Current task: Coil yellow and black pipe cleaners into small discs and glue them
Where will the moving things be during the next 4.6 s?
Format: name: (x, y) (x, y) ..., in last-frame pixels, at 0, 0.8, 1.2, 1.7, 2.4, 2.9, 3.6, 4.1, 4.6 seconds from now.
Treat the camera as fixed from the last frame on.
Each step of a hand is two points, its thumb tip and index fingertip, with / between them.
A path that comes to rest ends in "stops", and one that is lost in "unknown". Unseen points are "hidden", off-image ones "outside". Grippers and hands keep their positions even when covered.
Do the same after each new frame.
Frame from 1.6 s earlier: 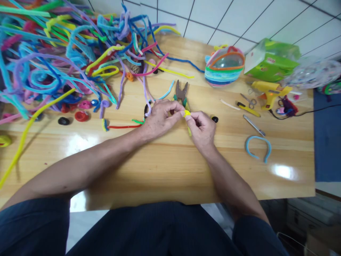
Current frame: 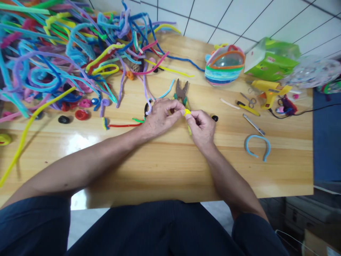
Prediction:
yellow pipe cleaner coil: (187, 112) (188, 112) (187, 112) (189, 107) (180, 124) (181, 131) (180, 130) (179, 130) (181, 132)
left hand: (184, 111)/(182, 114) (185, 111)/(182, 114) (184, 110)/(182, 115) (185, 105)/(183, 108) (183, 125)/(174, 126) (181, 130)/(175, 133) (181, 131)/(174, 132) (180, 131)/(174, 132) (183, 135)/(177, 135)
right hand: (187, 114)/(186, 120) (187, 115)/(186, 119) (187, 115)/(186, 119) (195, 112)/(187, 114) (195, 114)/(186, 119) (188, 118)/(190, 111) (199, 112)/(197, 112) (184, 135)/(183, 131) (183, 133)/(180, 135)

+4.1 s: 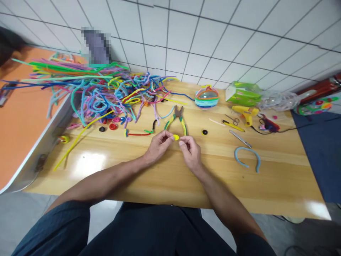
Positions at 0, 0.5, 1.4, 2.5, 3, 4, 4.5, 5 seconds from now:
yellow pipe cleaner coil: (176, 137) (178, 140) (179, 139) (180, 139) (180, 139) (180, 144) (180, 143) (179, 139)
left hand: (176, 137)/(173, 140) (179, 140)/(175, 142) (177, 139)/(176, 141) (177, 139)/(176, 141) (177, 140)/(178, 141) (176, 146)/(179, 144) (176, 145)/(180, 144) (176, 139)/(176, 142)

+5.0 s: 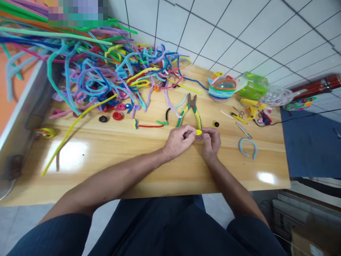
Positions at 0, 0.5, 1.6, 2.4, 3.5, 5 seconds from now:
right hand: (204, 134)/(202, 131) (199, 133)/(197, 134) (197, 135)/(196, 138) (197, 135)/(196, 137) (197, 135)/(195, 137) (198, 139)/(197, 135)

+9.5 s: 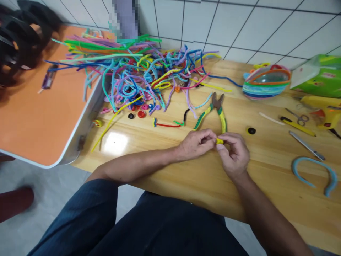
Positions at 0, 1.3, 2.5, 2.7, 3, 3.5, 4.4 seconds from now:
yellow pipe cleaner coil: (220, 142) (222, 142) (221, 141) (221, 141) (221, 140) (218, 135) (218, 135)
left hand: (220, 141)/(215, 144) (217, 142)/(213, 144) (216, 142)/(213, 145) (216, 142)/(214, 145) (216, 139)/(214, 142) (207, 124)/(209, 120) (212, 152)/(212, 131)
right hand: (218, 144)/(218, 138) (218, 145)/(217, 138) (220, 141)/(218, 141) (220, 140)/(219, 142) (223, 140)/(221, 141) (218, 132)/(218, 130) (219, 138)/(217, 130)

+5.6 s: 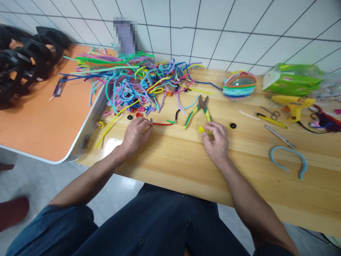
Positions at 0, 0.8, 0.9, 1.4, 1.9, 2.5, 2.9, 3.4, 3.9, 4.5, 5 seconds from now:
black pipe cleaner piece: (129, 117) (142, 124) (164, 130) (200, 132) (204, 139) (202, 139) (204, 135) (206, 140) (204, 131) (204, 141) (203, 140)
left hand: (152, 125)/(153, 127) (144, 123)/(144, 123) (163, 130)/(164, 130) (202, 132)/(198, 135) (200, 142)/(204, 141) (199, 142)/(197, 145) (200, 139)/(195, 141) (202, 140)/(196, 145) (199, 130)/(192, 137) (201, 140)/(194, 145) (200, 137)/(193, 143)
right hand: (204, 132)/(202, 129) (203, 134)/(201, 131) (199, 138)/(197, 133) (200, 135)/(201, 135) (205, 140)/(204, 135) (202, 141)/(202, 139) (203, 138)/(204, 132) (205, 143)/(204, 144) (211, 135)/(213, 129) (206, 143)/(206, 146) (204, 145)/(206, 147)

